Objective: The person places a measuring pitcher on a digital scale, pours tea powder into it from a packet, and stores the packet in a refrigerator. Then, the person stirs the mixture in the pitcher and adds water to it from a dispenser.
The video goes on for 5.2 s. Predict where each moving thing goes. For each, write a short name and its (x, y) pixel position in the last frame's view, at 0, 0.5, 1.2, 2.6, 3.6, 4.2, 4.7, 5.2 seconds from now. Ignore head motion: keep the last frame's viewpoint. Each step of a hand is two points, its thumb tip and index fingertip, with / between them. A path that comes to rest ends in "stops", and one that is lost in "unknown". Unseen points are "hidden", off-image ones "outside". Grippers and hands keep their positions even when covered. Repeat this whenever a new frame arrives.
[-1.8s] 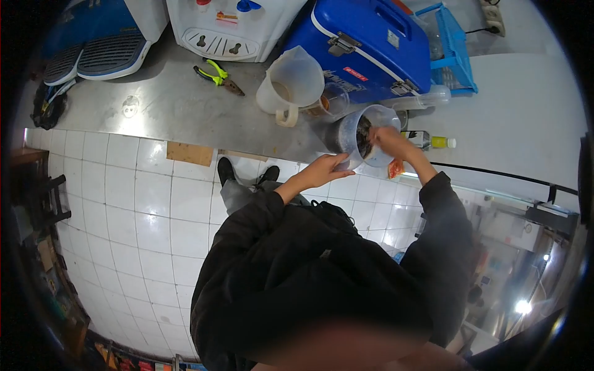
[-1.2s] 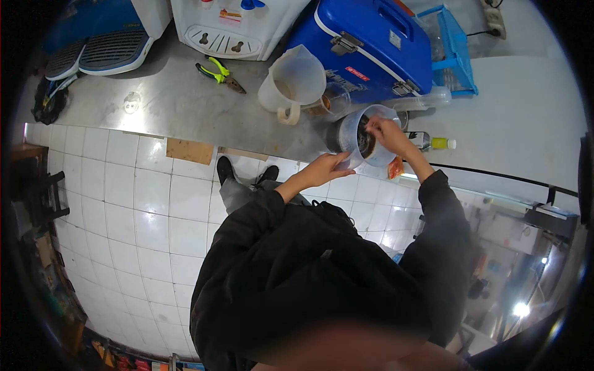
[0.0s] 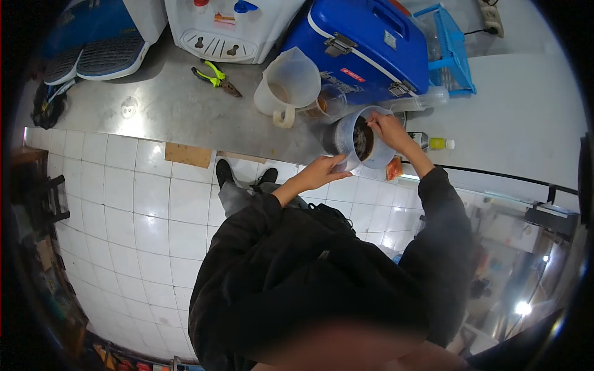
clear measuring pitcher of dark tea: (360, 137) (360, 137) (360, 137) (358, 173) (196, 49) (204, 40) (214, 40) (217, 43)
thin black stirring spoon: (365, 125) (368, 126) (369, 123) (375, 186) (226, 28) (236, 24) (240, 22) (244, 23)
left hand: (350, 177)/(347, 158) (350, 177)/(345, 162) (350, 177)/(346, 160) (335, 209)/(319, 192) (179, 78)/(174, 76) (192, 53)/(187, 58) (197, 52)/(192, 60) (198, 52)/(193, 59)
right hand: (370, 125)/(372, 123) (375, 126)/(375, 125) (377, 122)/(378, 121) (386, 188)/(380, 181) (237, 21)/(240, 21) (238, 23)/(242, 21) (241, 27)/(253, 14) (243, 29)/(254, 19)

